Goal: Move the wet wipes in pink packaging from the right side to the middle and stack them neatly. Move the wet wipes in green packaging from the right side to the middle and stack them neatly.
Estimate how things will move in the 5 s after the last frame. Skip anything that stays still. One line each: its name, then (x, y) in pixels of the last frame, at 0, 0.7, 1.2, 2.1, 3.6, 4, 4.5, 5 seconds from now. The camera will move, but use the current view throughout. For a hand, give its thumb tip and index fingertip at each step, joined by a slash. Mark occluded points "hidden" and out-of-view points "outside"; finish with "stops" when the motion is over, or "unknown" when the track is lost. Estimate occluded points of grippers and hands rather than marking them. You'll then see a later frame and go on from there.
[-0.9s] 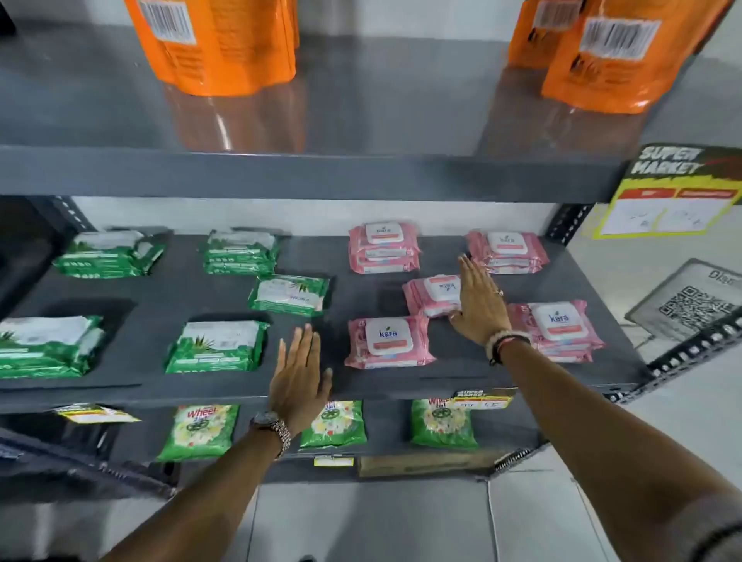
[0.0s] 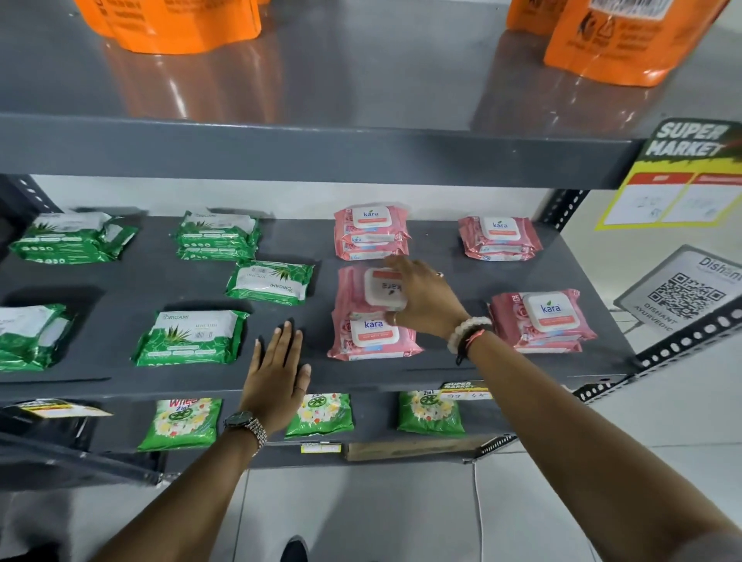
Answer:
pink Kara wet wipes pack: (377, 289) (380, 316) (377, 322) (364, 319) (358, 319) stops
green wet wipes pack: (270, 282) (270, 282) (270, 282) (270, 282) (170, 322) (174, 328) (186, 331) (177, 325)
left hand: (306, 364)/(295, 334) (306, 363)/(295, 331) (307, 363)/(295, 329) (306, 365)/(295, 335) (104, 375)/(112, 348) stops
right hand: (390, 317)/(388, 266) (352, 314)/(392, 280) (405, 305)/(350, 298) (367, 337)/(367, 290) (166, 345)/(177, 294) (149, 337)/(176, 289) (207, 307)/(151, 289) (166, 347)/(187, 297)

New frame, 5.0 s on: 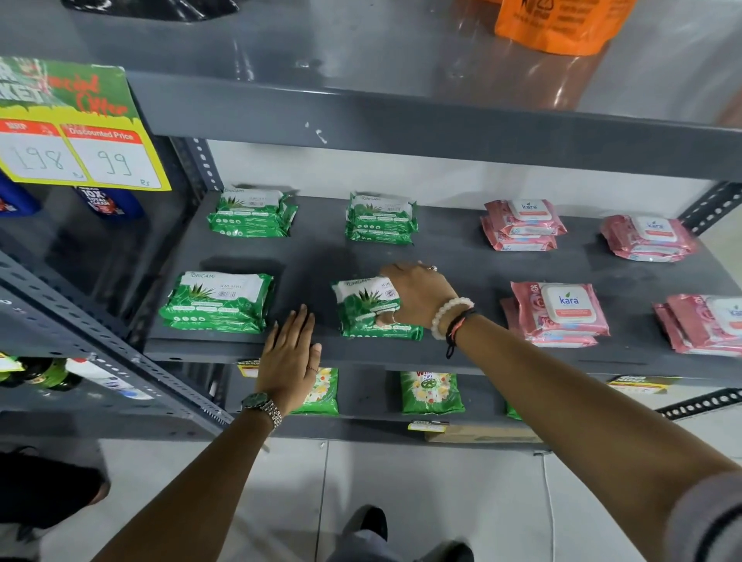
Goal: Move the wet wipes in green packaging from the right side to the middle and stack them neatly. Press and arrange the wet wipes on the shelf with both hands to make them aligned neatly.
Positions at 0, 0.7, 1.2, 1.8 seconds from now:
left hand: (315, 343)/(310, 317) (319, 334)/(306, 308) (417, 282)/(400, 251) (416, 285)/(405, 256)
right hand: (378, 321)/(387, 276) (374, 317)/(394, 268) (539, 276)/(543, 263) (540, 280)/(532, 272)

